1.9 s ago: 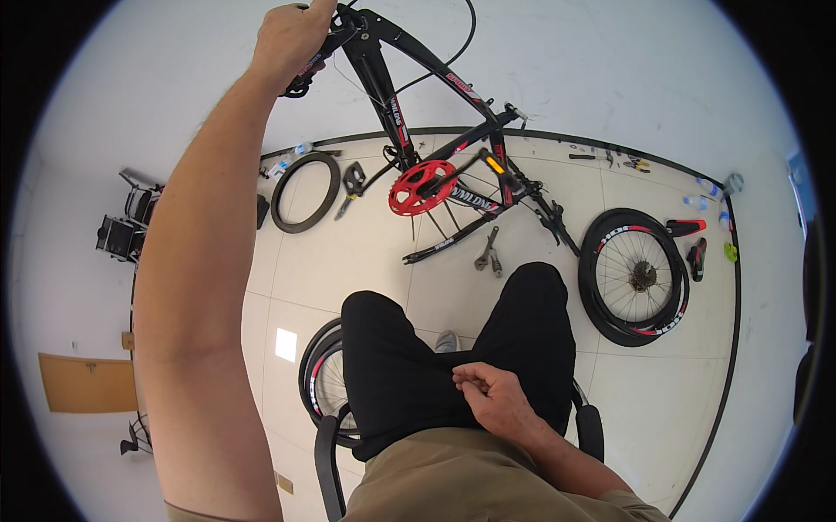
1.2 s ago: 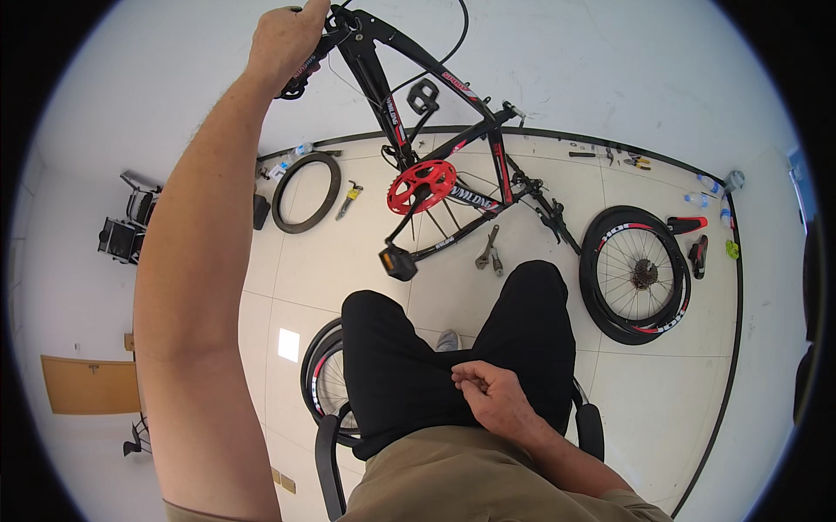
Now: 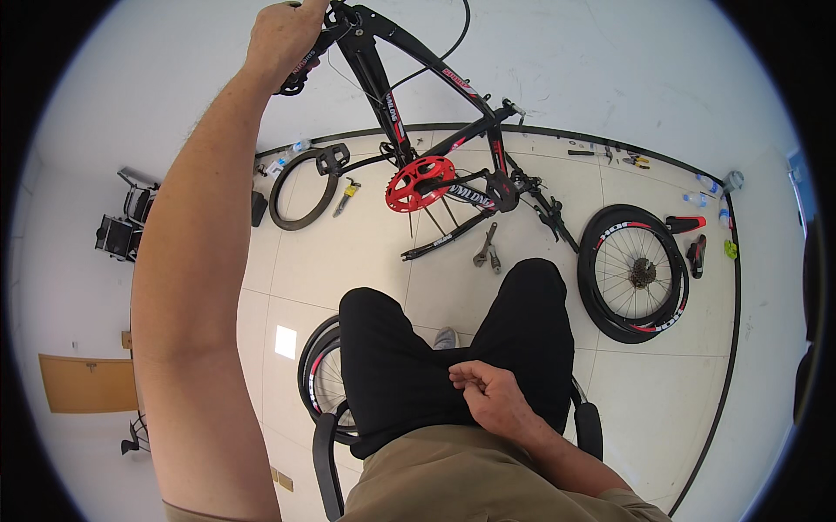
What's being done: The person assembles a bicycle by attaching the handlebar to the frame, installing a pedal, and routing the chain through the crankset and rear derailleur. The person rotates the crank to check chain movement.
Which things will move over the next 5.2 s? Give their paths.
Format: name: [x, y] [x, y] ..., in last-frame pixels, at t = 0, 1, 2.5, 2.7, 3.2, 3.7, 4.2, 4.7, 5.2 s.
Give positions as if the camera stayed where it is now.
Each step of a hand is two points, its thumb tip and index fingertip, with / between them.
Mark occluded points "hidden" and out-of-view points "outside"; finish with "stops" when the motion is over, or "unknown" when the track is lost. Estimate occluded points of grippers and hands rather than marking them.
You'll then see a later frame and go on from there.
black bicycle frame with red crankset: [439, 149] [429, 152] [433, 153] [412, 153] [423, 153] [419, 153] [438, 150] stops
left hand: outside/[314, 30] outside/[332, 28] outside/[328, 22] outside/[301, 26] outside/[330, 25] outside/[320, 28] outside/[313, 30] [314, 1]/[312, 31] [293, 14]/[304, 36]
right hand: [466, 382]/[455, 370] [485, 388]/[472, 374] [413, 517]/[364, 515] outside [398, 488]/[387, 470] [470, 382]/[449, 376] [463, 369]/[458, 361] stops

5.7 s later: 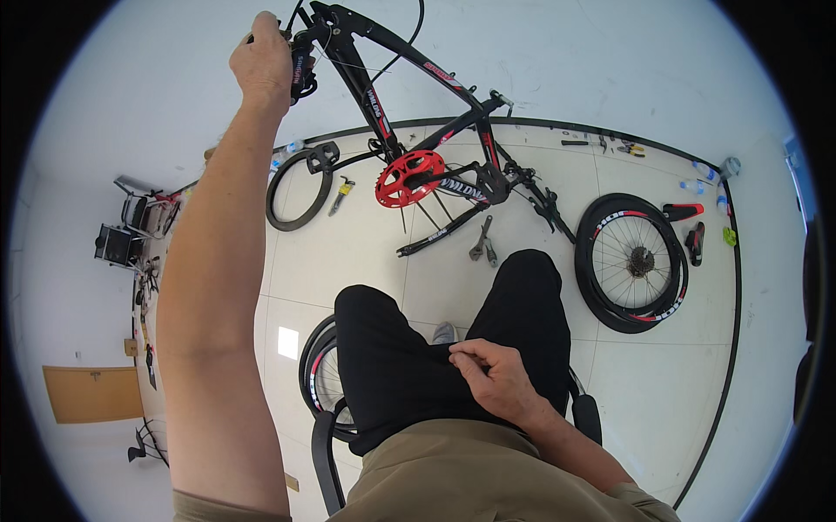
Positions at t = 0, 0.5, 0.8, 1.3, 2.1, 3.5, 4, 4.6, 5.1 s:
black bicycle frame with red crankset: [428, 144] [429, 143] [428, 143] [428, 144] [426, 145] [382, 28] [419, 145] [444, 139] [444, 139]
left hand: [272, 19]/[286, 38] [271, 18]/[294, 43] [274, 20]/[301, 44] [269, 18]/[302, 45] [266, 19]/[300, 45] [279, 13]/[320, 38] [290, 13]/[322, 23] [261, 22]/[297, 45] [261, 20]/[297, 44]
right hand: [458, 357]/[455, 350] [456, 364]/[452, 355] [454, 365]/[452, 356] [455, 366]/[451, 357] [454, 368]/[451, 359] [487, 346]/[479, 343] [468, 356]/[463, 348] [452, 366]/[447, 361] [453, 367]/[446, 361]

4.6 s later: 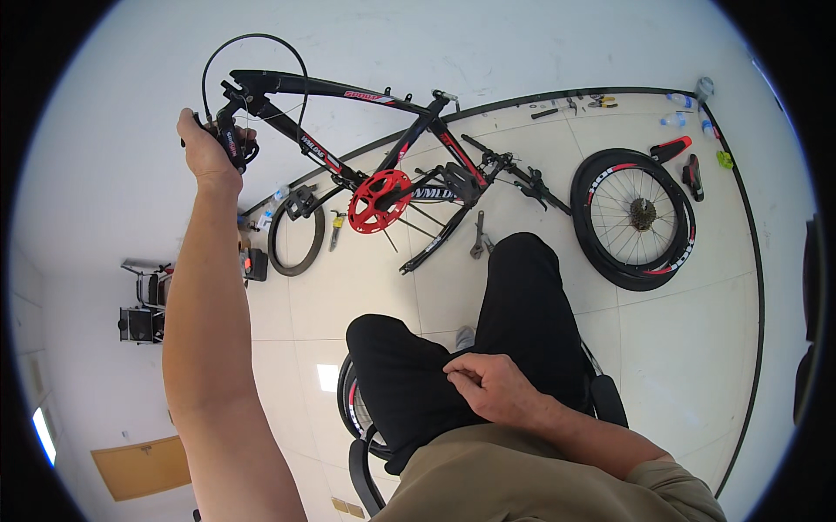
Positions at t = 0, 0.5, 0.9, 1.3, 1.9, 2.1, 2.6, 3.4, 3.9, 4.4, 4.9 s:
left hand: [190, 109]/[229, 118] [189, 108]/[229, 117] [191, 107]/[228, 117] [192, 106]/[229, 115] [188, 110]/[233, 114] [188, 111]/[232, 116] [190, 108]/[231, 114] [196, 143]/[231, 146] [196, 144]/[231, 148] [181, 168]/[209, 165] [195, 171]/[218, 171]
right hand: [455, 377]/[450, 372] [456, 378]/[450, 373] [455, 379]/[449, 374] [451, 377]/[446, 373] [449, 378]/[445, 373] [450, 376]/[445, 371] [450, 373]/[446, 368] [443, 348]/[439, 342] [450, 355]/[446, 349] [450, 356]/[445, 350] [458, 364]/[453, 358]

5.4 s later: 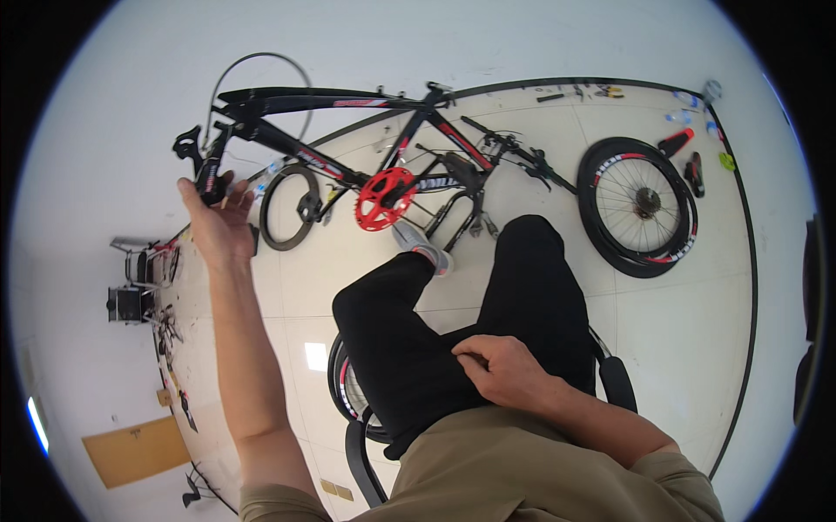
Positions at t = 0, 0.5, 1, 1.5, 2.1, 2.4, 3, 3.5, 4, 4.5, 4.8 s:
black bicycle frame with red crankset: [395, 155] [389, 153] [390, 155] [392, 160] [394, 164] [377, 167] [375, 171] [376, 169] [381, 170] [394, 168] [393, 167]
left hand: [178, 187]/[220, 172] [186, 213]/[228, 189] [154, 207]/[156, 197] [227, 189]/[213, 173] [219, 178]/[210, 170] [207, 180]/[188, 177] [187, 111]/[177, 116] [197, 108]/[210, 125] [222, 140]/[225, 145] [218, 143]/[232, 145] [216, 148]/[229, 140]

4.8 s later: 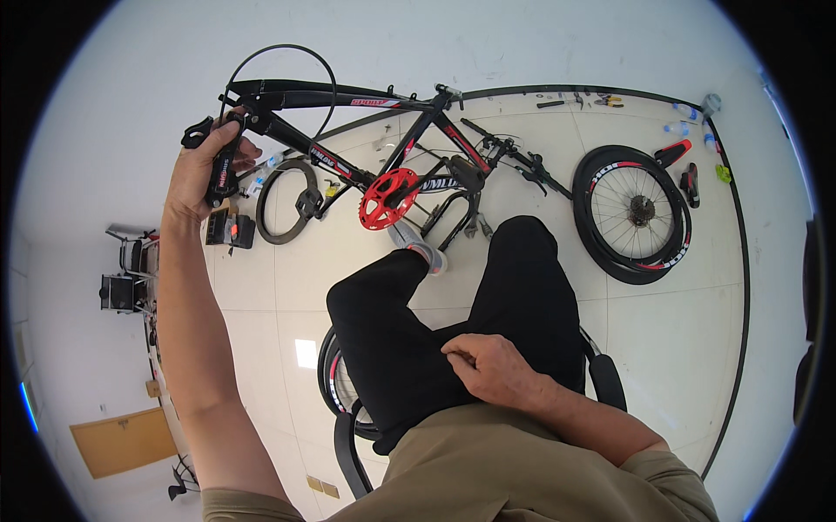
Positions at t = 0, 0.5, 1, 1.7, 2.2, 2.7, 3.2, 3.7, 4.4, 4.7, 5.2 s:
black bicycle frame with red crankset: [398, 155] [398, 155] [396, 160] [397, 158] [399, 158] [402, 158] [386, 164] [372, 170] [385, 160] stops
left hand: [233, 123]/[244, 119] [236, 123]/[247, 129] [211, 133]/[205, 125] [338, 136]/[316, 125] [320, 121]/[311, 123] [318, 122]/[316, 122] [332, 118]/[329, 118] [338, 116]/[337, 117] [321, 123]/[317, 124] stops
right hand: [453, 356]/[449, 349] [447, 356]/[443, 349] [452, 356]/[446, 350] [453, 354]/[448, 347] [454, 355]/[449, 348] [454, 359]/[450, 353] [468, 357]/[463, 348] [483, 194]/[496, 188] [455, 162]/[442, 156] [392, 242]/[381, 208] [430, 294]/[426, 298]

